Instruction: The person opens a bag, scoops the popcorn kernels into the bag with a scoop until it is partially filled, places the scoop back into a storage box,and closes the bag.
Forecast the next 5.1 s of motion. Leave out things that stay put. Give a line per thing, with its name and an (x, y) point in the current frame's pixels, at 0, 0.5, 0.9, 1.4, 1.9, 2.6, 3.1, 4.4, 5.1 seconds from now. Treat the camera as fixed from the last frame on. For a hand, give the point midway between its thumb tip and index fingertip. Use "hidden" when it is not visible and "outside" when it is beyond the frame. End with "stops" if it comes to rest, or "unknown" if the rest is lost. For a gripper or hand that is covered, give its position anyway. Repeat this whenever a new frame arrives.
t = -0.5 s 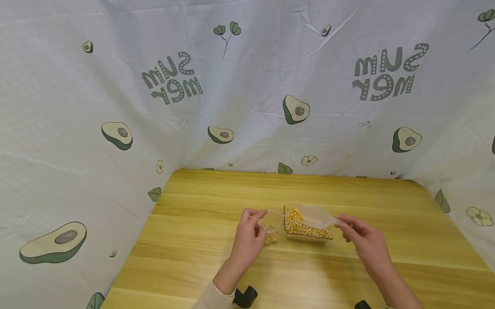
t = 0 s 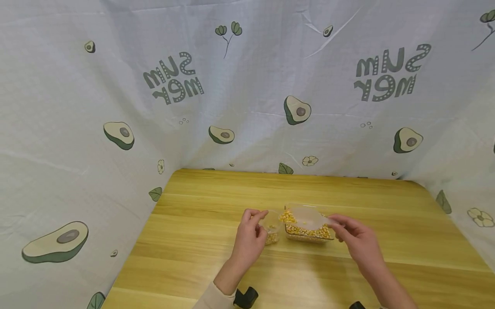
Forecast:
translucent plastic scoop: (306, 217) (302, 218) (298, 219) (298, 219) (298, 220) (299, 223) (299, 223) (330, 220) (332, 223)
right hand: (340, 223) (335, 221) (332, 220) (332, 219) (332, 221) (333, 224) (335, 226) (365, 223) (363, 225)

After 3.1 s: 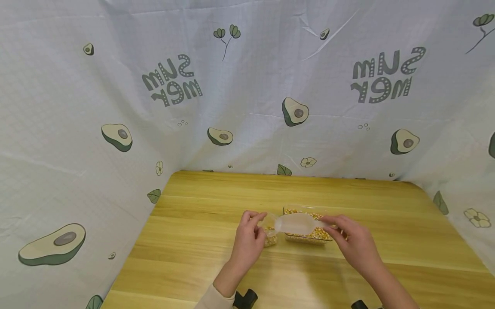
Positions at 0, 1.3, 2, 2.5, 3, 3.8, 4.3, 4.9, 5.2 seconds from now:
translucent plastic scoop: (298, 224) (328, 221) (330, 224) (325, 225) (321, 227) (317, 228) stops
right hand: (333, 227) (363, 224) (361, 225) (355, 227) (349, 230) (345, 232) stops

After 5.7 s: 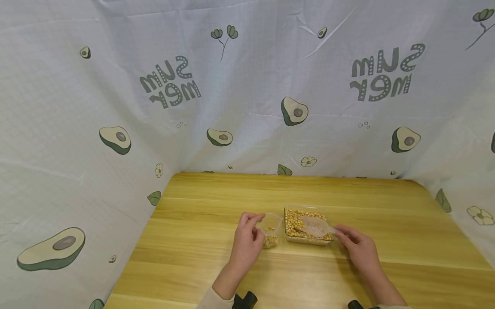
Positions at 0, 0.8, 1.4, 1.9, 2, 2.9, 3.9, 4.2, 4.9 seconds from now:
translucent plastic scoop: (316, 227) (319, 224) (321, 221) (321, 217) (319, 216) (298, 218) (294, 222) stops
right hand: (345, 230) (349, 229) (352, 225) (353, 221) (352, 220) (332, 220) (326, 223) (328, 224) (331, 225)

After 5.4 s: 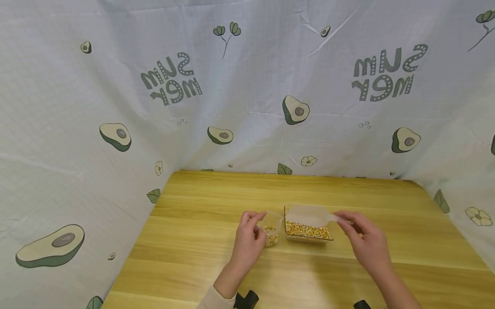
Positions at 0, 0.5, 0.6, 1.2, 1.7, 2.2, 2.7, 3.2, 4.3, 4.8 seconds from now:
translucent plastic scoop: (312, 216) (322, 220) (325, 222) (330, 225) (329, 225) (324, 225) (318, 225) (314, 224) (314, 223) (318, 222)
right hand: (347, 220) (357, 223) (359, 224) (360, 226) (358, 227) (351, 228) (347, 229) (343, 228) (342, 228) (348, 225)

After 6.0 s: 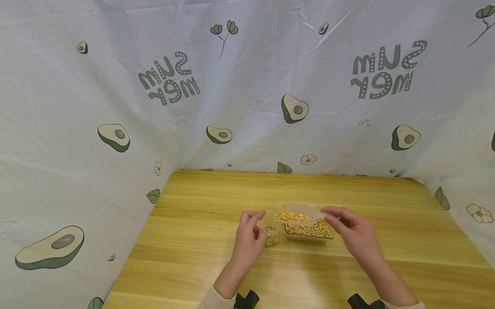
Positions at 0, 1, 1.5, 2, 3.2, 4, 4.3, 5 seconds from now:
translucent plastic scoop: (300, 214) (297, 218) (298, 219) (309, 214) (325, 224) (316, 224) (312, 224) (312, 224)
right hand: (334, 215) (329, 219) (332, 221) (346, 216) (356, 223) (343, 226) stops

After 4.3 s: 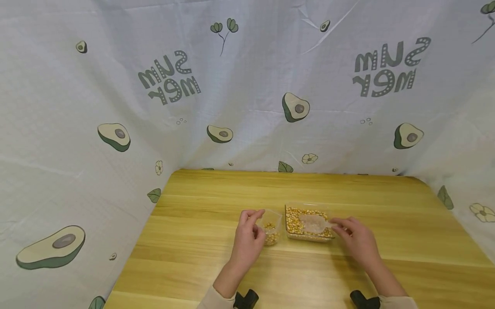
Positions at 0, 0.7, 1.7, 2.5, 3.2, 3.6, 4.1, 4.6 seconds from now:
translucent plastic scoop: (313, 223) (313, 224) (315, 221) (319, 221) (310, 213) (302, 213) (296, 216) (296, 219)
right hand: (341, 226) (342, 224) (343, 224) (350, 223) (342, 217) (336, 216) (330, 216) (327, 219)

